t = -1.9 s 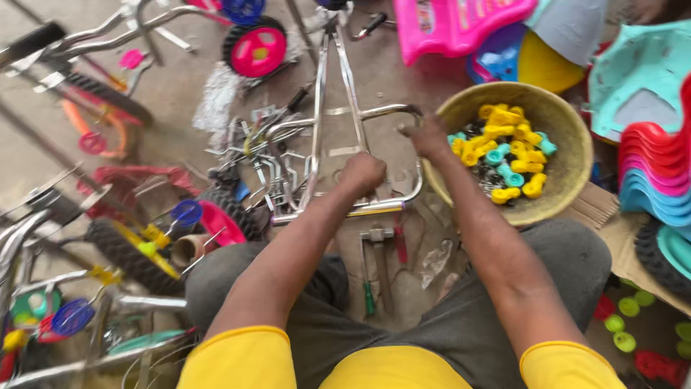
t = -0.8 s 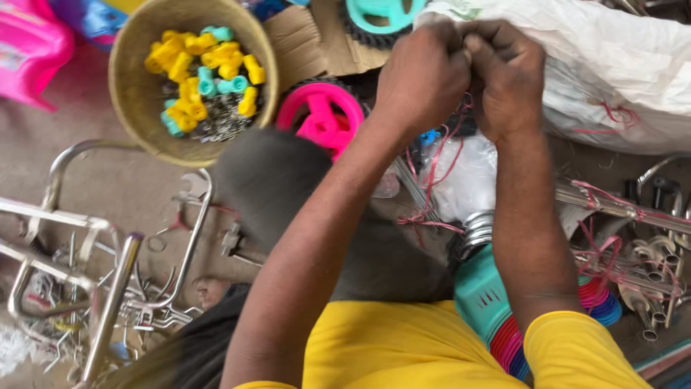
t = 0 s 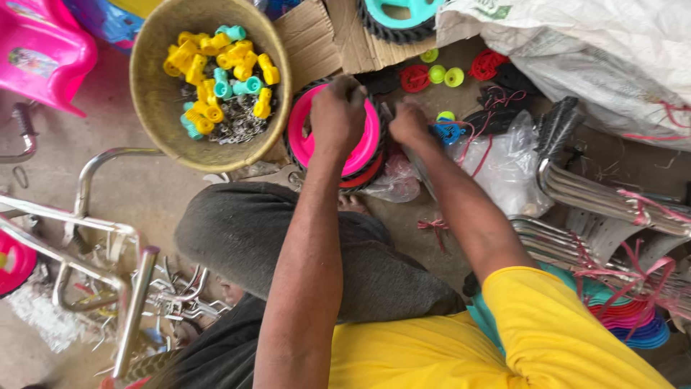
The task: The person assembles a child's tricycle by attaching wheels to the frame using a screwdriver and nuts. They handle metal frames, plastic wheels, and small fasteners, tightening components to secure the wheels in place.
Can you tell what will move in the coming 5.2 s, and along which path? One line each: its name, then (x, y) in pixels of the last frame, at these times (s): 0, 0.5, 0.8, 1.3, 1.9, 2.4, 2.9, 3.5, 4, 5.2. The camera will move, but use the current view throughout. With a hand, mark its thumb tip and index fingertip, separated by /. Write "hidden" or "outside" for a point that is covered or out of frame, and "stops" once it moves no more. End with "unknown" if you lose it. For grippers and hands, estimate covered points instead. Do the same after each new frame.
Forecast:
chrome tricycle frame: (81, 254) (81, 254) (81, 254) (81, 254) (81, 254) (81, 254) (108, 275) (105, 281) (94, 286) (87, 304)
steel axle rod: hidden hidden hidden hidden (475, 27) (215, 116) (236, 138) (216, 141) (196, 146) (192, 178)
tied bundle of steel rods: (421, 173) (435, 187) (435, 195) (418, 208) (364, 257) hidden hidden hidden hidden hidden
left hand: (362, 91)/(357, 89) (426, 160)/(426, 131) (421, 157)/(421, 137) (414, 150)/(416, 140) (416, 119)/(402, 72) (147, 224)/(169, 201) (185, 231)/(177, 218) (174, 239)/(158, 228) (167, 250)/(150, 243) (118, 314)/(134, 288)
right hand: (393, 116)/(394, 105) (426, 145)/(430, 133) (439, 139)/(441, 138) (417, 132)/(419, 131) outside outside (265, 43)/(258, 43) (245, 54)/(243, 52) (228, 51)/(219, 50) (195, 118)/(192, 122)

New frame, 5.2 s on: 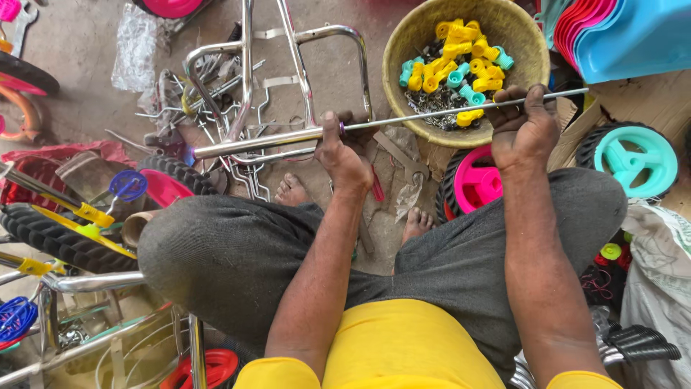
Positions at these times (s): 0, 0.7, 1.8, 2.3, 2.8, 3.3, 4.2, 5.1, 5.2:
chrome tricycle frame: (279, 78) (291, 69) (306, 74) (316, 71) (298, 72) (286, 75) (278, 76) stops
steel axle rod: (464, 109) (462, 113) (433, 103) (432, 107) (413, 109) (371, 121) (342, 125) (332, 123) (333, 123)
left hand: (329, 117)/(347, 115) (337, 115)/(360, 110) (386, 109)/(406, 103) (367, 123)/(386, 124) (232, 133)/(238, 132) (195, 139)/(199, 133) (190, 137)/(195, 137) (196, 140)/(202, 136) (196, 141)/(204, 137)
right hand: (540, 89)/(534, 89) (536, 93)/(525, 95) (496, 81)/(482, 87) (464, 97)/(470, 95) (410, 115)/(415, 106) (377, 125)/(382, 129) (357, 125)/(362, 125) (368, 130)/(373, 122) (374, 125)/(379, 116)

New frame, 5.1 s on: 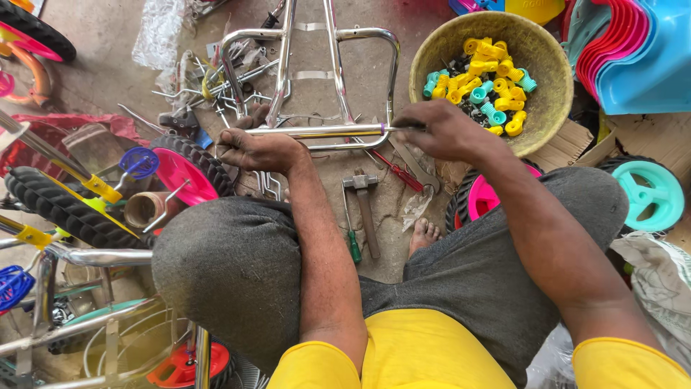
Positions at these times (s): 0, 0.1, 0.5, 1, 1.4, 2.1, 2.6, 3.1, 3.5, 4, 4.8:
chrome tricycle frame: (311, 73) (313, 72) (315, 74) (317, 74) (315, 66) (315, 77) (329, 50) (315, 46) (307, 55) (319, 66) (319, 73)
steel axle rod: (362, 130) (363, 130) (369, 131) (386, 132) (390, 124) (397, 134) hidden hidden hidden hidden hidden
left hand: (221, 131)/(227, 128) (222, 133)/(228, 129) (224, 131)/(230, 130) (223, 128)/(232, 120) (220, 130)/(233, 122) (236, 102)/(249, 102) (438, 107)/(429, 116) (422, 103)/(409, 107) (413, 114)/(401, 125) (421, 121)/(407, 130) (421, 132)/(409, 136)
right hand: (398, 141)/(403, 134) (405, 137)/(410, 128) (405, 132)/(409, 135) (423, 133)/(433, 136) (422, 129)/(432, 131) (454, 140)/(442, 132) (428, 197)/(419, 191) (379, 168)/(372, 169) (369, 177)/(366, 179) (381, 195)/(381, 188) (380, 202)/(378, 185)

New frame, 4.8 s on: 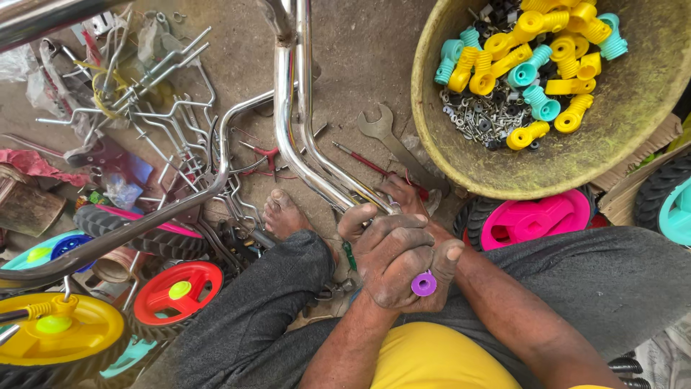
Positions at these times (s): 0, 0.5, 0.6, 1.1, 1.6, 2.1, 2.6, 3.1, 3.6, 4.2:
chrome tricycle frame: (265, 130) (269, 126) (269, 127) (266, 125) (266, 128) (257, 130) (99, 303) (240, 231) (235, 199) (234, 188)
steel axle rod: hidden hidden hidden hidden hidden (424, 265) (406, 330) outside outside outside
left hand: (457, 241)/(437, 257) (460, 239)/(438, 255) (460, 238)/(438, 253) (461, 233)/(438, 254) (454, 232)/(439, 254) (454, 229)/(432, 251) (328, 265)/(298, 287) (133, 302)/(134, 298) (135, 274)/(128, 277) (132, 269)/(129, 269)
right hand: (393, 214)/(388, 186) (397, 208)/(389, 185) (401, 207)/(389, 186) (389, 197)/(375, 206) (396, 198)/(374, 202) (430, 202)/(407, 201) (373, 220)/(368, 207) (433, 215)/(434, 201) (437, 205)/(436, 191) (398, 225)/(400, 207)

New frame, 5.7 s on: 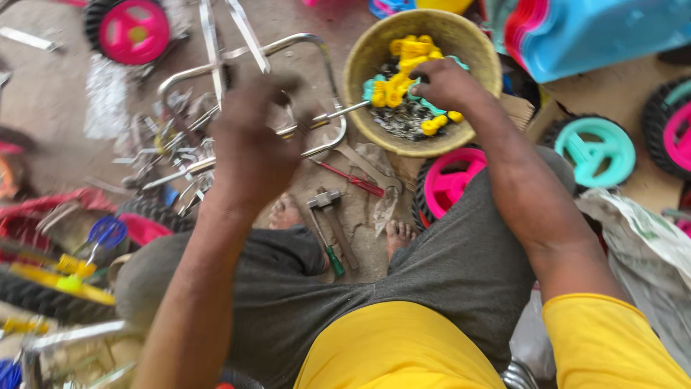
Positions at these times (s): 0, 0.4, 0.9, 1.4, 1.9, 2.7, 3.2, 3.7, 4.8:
chrome tricycle frame: (248, 86) (251, 78) (253, 76) (248, 76) (252, 71) (248, 78) stops
steel axle rod: (259, 146) (256, 137) (251, 139) (244, 135) (251, 135) (251, 137) (250, 142) (254, 137) (255, 136)
small dark fastener: hidden hidden hidden hidden hidden (399, 100) (368, 107) hidden (375, 105)
left hand: (297, 111)/(282, 89) (350, 106)/(343, 103) (344, 121)/(338, 113) (347, 112)/(338, 105) (339, 101)/(340, 92) (340, 119)/(346, 107) (335, 117)/(345, 107) (340, 100)/(348, 94) (352, 106)/(356, 100)
right hand: (414, 92)/(414, 75) (428, 121)/(414, 111) (420, 120)/(414, 117) (430, 94)/(432, 84) (410, 122)/(399, 115) (406, 104)/(403, 93) (372, 111)/(367, 100) (337, 180)/(337, 179) (376, 118)/(372, 97)

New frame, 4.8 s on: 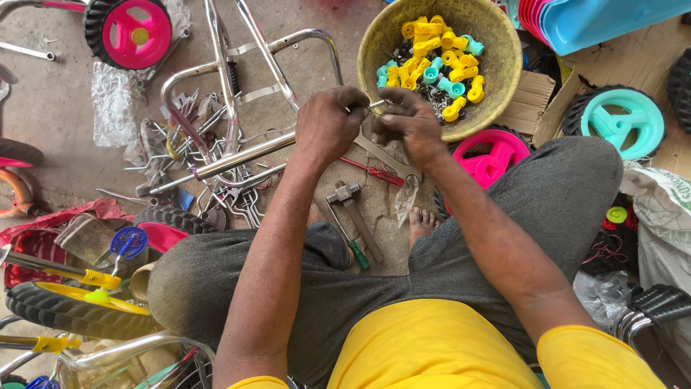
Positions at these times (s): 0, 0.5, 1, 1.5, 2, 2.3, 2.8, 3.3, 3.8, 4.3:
chrome tricycle frame: (257, 93) (260, 90) (262, 85) (265, 76) (255, 85) (258, 83) (262, 83) (262, 86) (275, 77) (274, 104)
steel axle rod: (266, 147) (266, 145) (260, 146) (263, 140) (260, 145) (263, 143) (259, 143) (255, 142) (264, 136) (258, 175)
small dark fastener: hidden hidden hidden hidden (397, 99) (381, 106) (365, 107) (360, 107) (371, 101) hidden
left hand: (361, 109)/(365, 102) (370, 112)/(359, 110) (365, 114)/(351, 120) (359, 117)/(355, 114) (357, 120)/(353, 116) (358, 119)/(354, 116) (363, 115)/(358, 95) (363, 116)/(352, 112) (368, 114)/(362, 106) (419, 82)/(413, 34)
right hand: (386, 119)/(381, 97) (395, 210)/(385, 208) (460, 106)/(453, 104) (433, 121)/(432, 120) (405, 103)/(401, 89) (386, 108)/(380, 95) (372, 108)/(366, 99) (366, 106)/(370, 113) (377, 99)/(376, 97) (559, 66)/(560, 55)

